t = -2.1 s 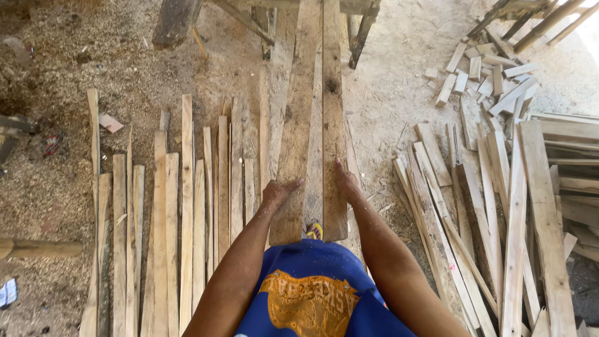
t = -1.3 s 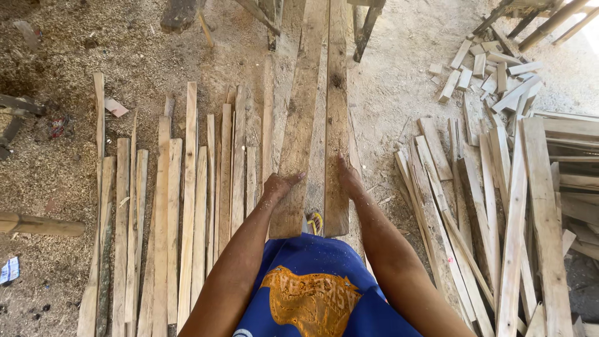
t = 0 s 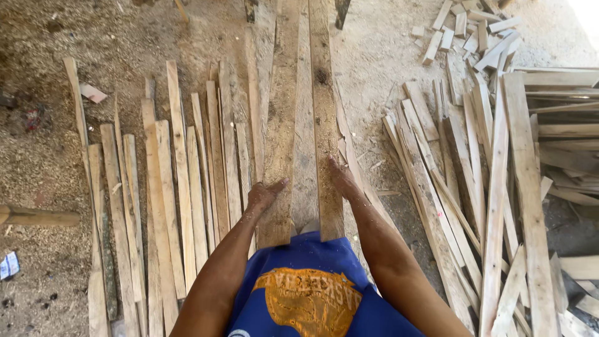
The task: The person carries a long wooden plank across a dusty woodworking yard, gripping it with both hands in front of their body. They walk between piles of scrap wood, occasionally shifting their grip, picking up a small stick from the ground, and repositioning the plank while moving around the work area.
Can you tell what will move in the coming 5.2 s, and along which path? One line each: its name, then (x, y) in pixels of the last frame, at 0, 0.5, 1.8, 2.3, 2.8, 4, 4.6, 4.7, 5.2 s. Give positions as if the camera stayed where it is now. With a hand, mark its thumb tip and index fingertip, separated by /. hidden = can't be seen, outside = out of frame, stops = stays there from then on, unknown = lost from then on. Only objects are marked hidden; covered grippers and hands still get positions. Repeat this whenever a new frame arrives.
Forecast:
wide wooden plank: (282, 108) (282, 145) (281, 113) (279, 113) (281, 76) outside stops
narrow wooden plank with a dark knot: (324, 108) (348, 143) (350, 141) (351, 141) (329, 107) (306, 74) (274, 99) (275, 96) (298, 133)
left hand: (289, 182)/(266, 193) (284, 222)/(259, 225) (283, 188)/(273, 204) (277, 186)/(269, 203) (277, 143)/(274, 160) (329, 66)/(309, 53) (326, 99)/(310, 97) (325, 100)/(311, 98) (353, 116)/(341, 116)
right hand: (330, 155)/(332, 169) (356, 203)/(356, 208) (355, 230)/(382, 214) (360, 222)/(374, 223) (336, 136)/(350, 132) (328, 104)/(341, 106) (314, 155)/(328, 147) (315, 157)/(326, 150) (346, 178)/(354, 172)

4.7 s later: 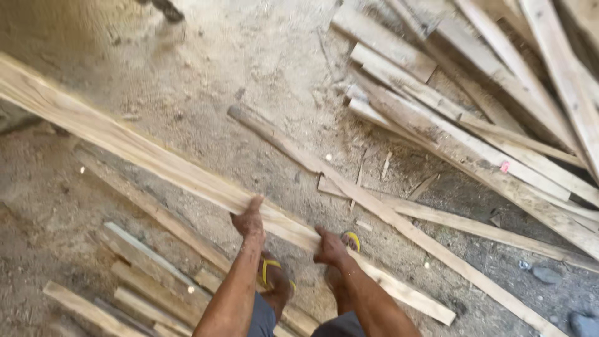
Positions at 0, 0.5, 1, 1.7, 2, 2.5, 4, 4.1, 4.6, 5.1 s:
narrow wooden plank with a dark knot: (197, 180) (262, 201) (499, 101) outside outside hidden hidden hidden hidden hidden
left hand: (261, 196)/(239, 197) (321, 203)/(301, 203) outside (219, 127)/(206, 141) (253, 15)/(245, 33) outside outside outside outside outside
right hand: (316, 259)/(317, 226) (386, 286)/(383, 251) outside (454, 223)/(456, 233) (461, 102)/(464, 111) outside outside outside outside outside

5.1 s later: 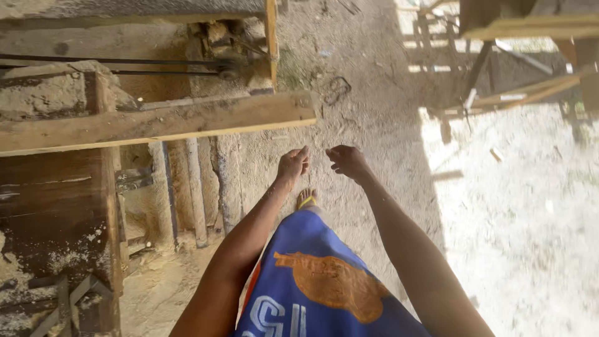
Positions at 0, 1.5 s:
wide wooden plank: (150, 124) (301, 150)
left hand: (305, 148)/(308, 154) (401, 146)/(389, 164)
right hand: (328, 150)/(330, 153) (429, 146)/(415, 146)

